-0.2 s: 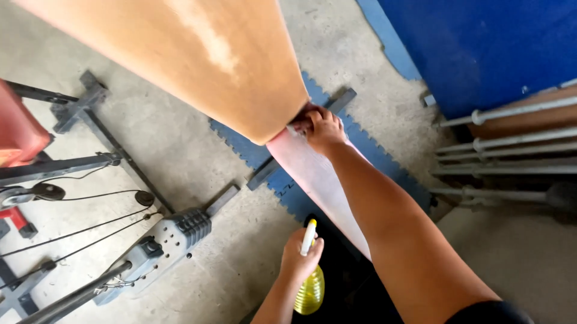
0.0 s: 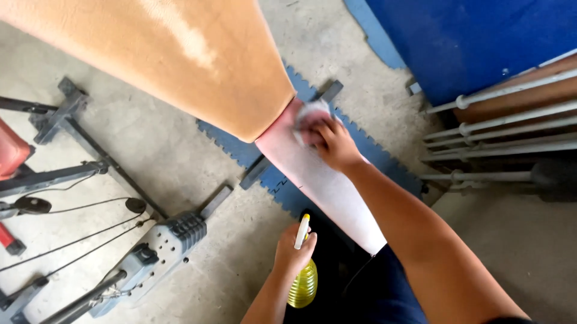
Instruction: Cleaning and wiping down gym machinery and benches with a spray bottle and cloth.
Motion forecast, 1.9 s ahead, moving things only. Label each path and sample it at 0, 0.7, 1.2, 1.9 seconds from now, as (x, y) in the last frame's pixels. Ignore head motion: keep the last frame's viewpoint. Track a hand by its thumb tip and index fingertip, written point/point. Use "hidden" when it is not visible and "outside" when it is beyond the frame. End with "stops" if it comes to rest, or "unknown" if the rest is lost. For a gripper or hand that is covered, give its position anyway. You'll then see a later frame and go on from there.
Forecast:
yellow spray bottle with white nozzle: (303, 270) (344, 265) (370, 287) (355, 274)
pink and grey cleaning cloth: (311, 122) (376, 174) (439, 223) (384, 277)
left hand: (313, 233)/(307, 230) (361, 231)/(354, 228) (393, 256)/(384, 250) (386, 251)/(379, 242)
right hand: (320, 144)/(315, 128) (374, 202)/(371, 184) (435, 246)/(440, 230) (383, 295)/(385, 279)

